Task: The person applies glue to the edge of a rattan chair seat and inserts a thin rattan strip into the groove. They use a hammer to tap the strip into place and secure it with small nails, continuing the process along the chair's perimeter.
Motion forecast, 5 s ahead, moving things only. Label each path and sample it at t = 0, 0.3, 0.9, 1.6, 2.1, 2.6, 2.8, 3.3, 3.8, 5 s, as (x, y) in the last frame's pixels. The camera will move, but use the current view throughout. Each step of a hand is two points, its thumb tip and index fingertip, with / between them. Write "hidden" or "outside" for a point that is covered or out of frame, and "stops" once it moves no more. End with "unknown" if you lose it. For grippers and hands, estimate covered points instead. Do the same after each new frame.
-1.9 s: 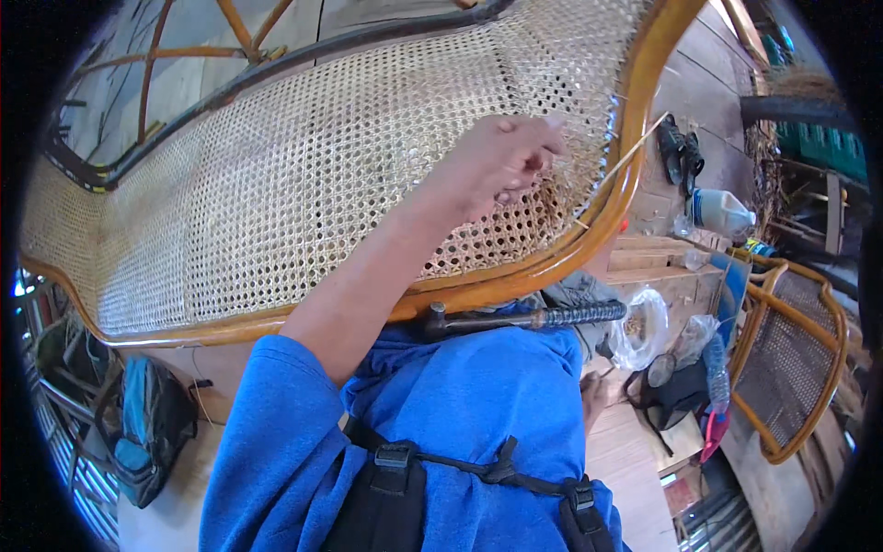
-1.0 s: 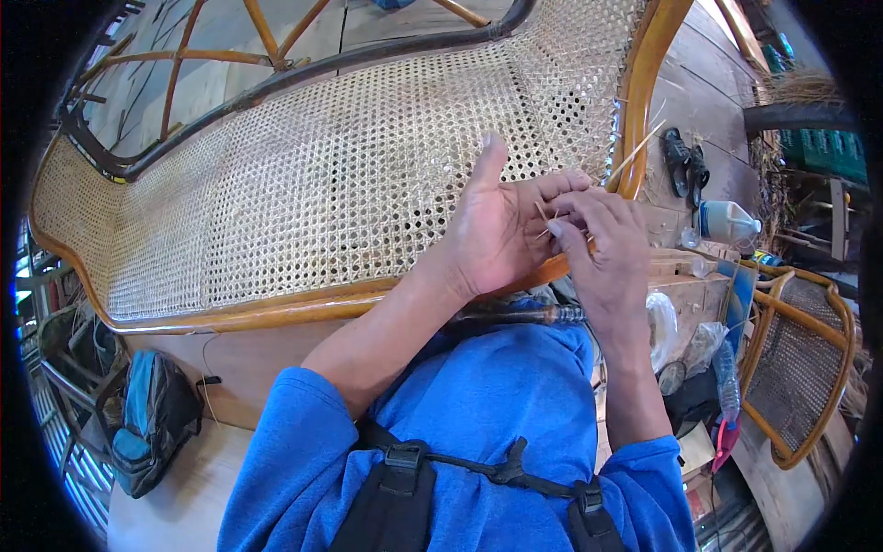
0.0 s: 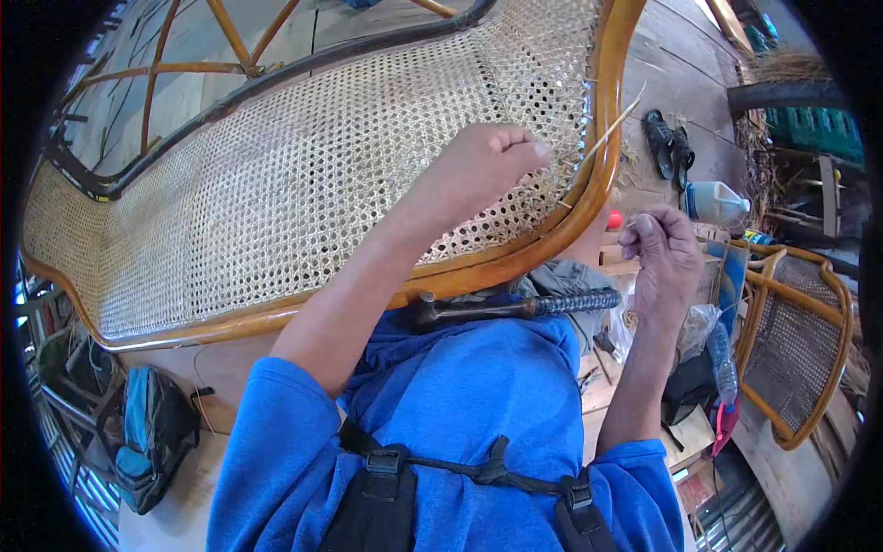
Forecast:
long thin rattan strip: (614, 127) (615, 129) (596, 97) (598, 99) (600, 107) (606, 110) (605, 110) (603, 111) (627, 134) (662, 126)
small rattan peg: (620, 229) (609, 184) (599, 142) (592, 120) (606, 166) (564, 194) (563, 196) (558, 197) hidden hidden
left hand: (550, 152)/(544, 169) (587, 169)/(572, 162) (556, 160)/(549, 162) (556, 161)/(552, 165) (579, 168)/(572, 170) (581, 172)/(570, 168) (580, 172)/(572, 169) (579, 169)/(574, 168) (599, 176)/(590, 168) (623, 176)/(619, 162)
right hand: (640, 218)/(640, 212) (621, 181)/(618, 173) (611, 148)/(614, 139) (602, 126)/(608, 121) (620, 169)/(619, 160) (582, 191)/(576, 180) (579, 192)/(573, 184) (573, 196)/(566, 185) (572, 200)/(565, 185) (590, 210)/(575, 196)

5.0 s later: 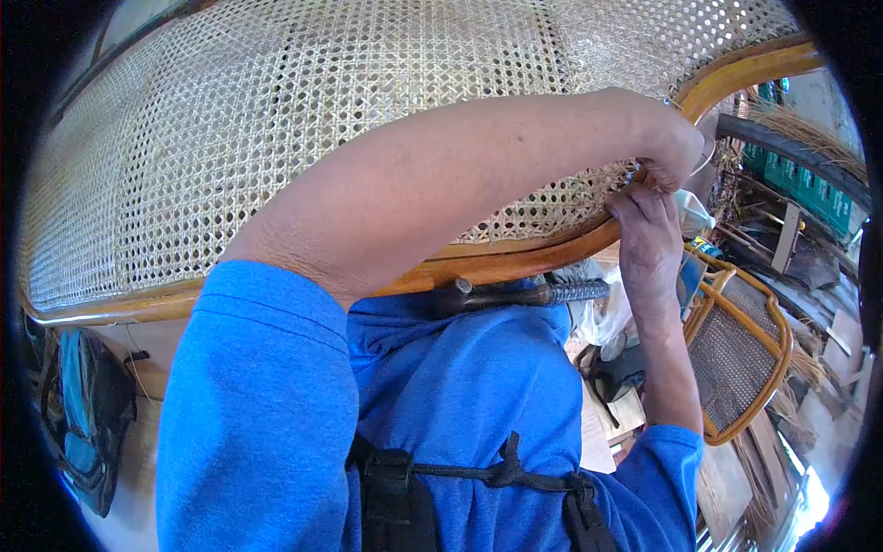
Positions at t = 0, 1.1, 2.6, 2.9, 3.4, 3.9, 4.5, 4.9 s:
hammer with wrapped handle: (527, 294) (522, 294) (646, 206) (626, 235) (646, 214) (695, 252) (650, 306) (639, 294)
long thin rattan strip: (705, 161) (683, 163) (630, 217) (622, 235) (637, 214) (659, 179) (672, 167) (666, 164)
left hand: (659, 192)/(654, 175) (650, 189)/(648, 179) (585, 199)/(577, 191) (575, 207)/(576, 202) (574, 214)/(580, 208) (587, 203)/(580, 193) (632, 191)/(627, 184) (628, 188)/(621, 182)
right hand: (624, 215)/(617, 199) (536, 321)/(546, 283) (622, 221)/(625, 216) (603, 252)/(607, 237) (623, 228)/(636, 214) (663, 272)/(665, 259) (638, 321)/(640, 315) (629, 303)/(633, 299)

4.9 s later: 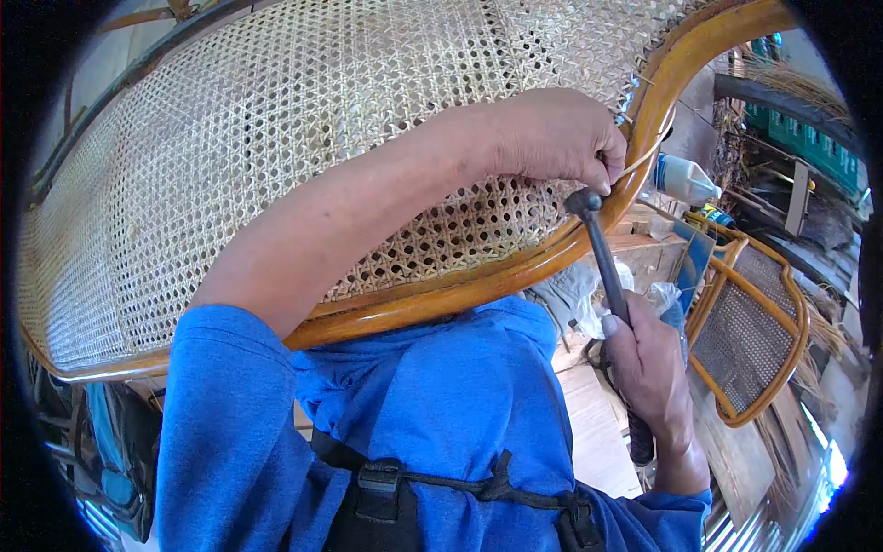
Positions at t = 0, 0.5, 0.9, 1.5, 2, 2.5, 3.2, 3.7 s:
hammer with wrapped handle: (618, 312) (623, 314) (563, 302) (496, 318) stops
long thin rattan strip: (646, 156) (645, 159) (651, 152) (651, 152) (651, 152) (651, 152) (651, 154) (648, 133)
small rattan peg: hidden hidden hidden (583, 225) (588, 243) (605, 229) (609, 219) (597, 197)
left hand: (602, 190)/(595, 183) (603, 195)/(599, 183) (607, 144)/(591, 142) (476, 87)/(609, 183) (574, 179)/(600, 207) (599, 223)/(593, 245) (599, 186)/(592, 172) (600, 179)/(592, 164)
right hand: (608, 321)/(617, 312) (613, 329)/(623, 308) (556, 334)/(568, 303) (605, 246)/(616, 230) (620, 224)/(614, 211) (622, 235)/(621, 217) (625, 220)/(625, 206) (619, 197)/(612, 186)

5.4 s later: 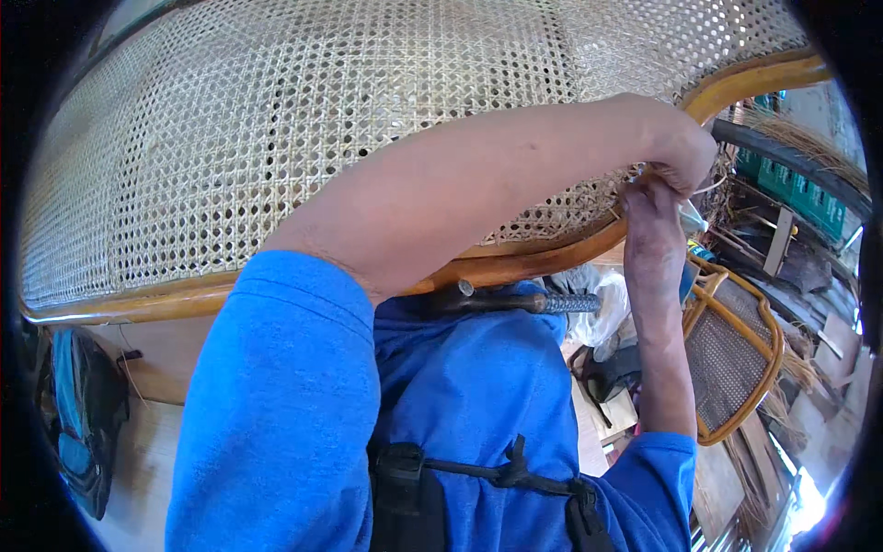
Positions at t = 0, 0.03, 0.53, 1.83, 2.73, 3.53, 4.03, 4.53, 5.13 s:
hammer with wrapped handle: (519, 302) (519, 302) (519, 302) (589, 339) (674, 287) (678, 313) (644, 315) (631, 297) (634, 297)
long thin rattan strip: (709, 188) (709, 186) (715, 197) (689, 162) (682, 144) (673, 156) stops
left hand: (671, 195)/(668, 185) (672, 196)/(668, 186) (666, 203)/(667, 195) (647, 182)/(647, 173) (640, 174)/(637, 168) (615, 122)/(589, 110) (591, 246)/(595, 197) (559, 282)/(561, 233) (558, 276)/(562, 230)
right hand: (632, 212)/(623, 187) (632, 212)/(624, 187) (638, 211)/(627, 186) (571, 358)/(581, 332) (664, 305)/(662, 304) (648, 323)/(648, 314) (620, 322)/(629, 308) (619, 303)/(620, 289) (621, 300)/(625, 287)

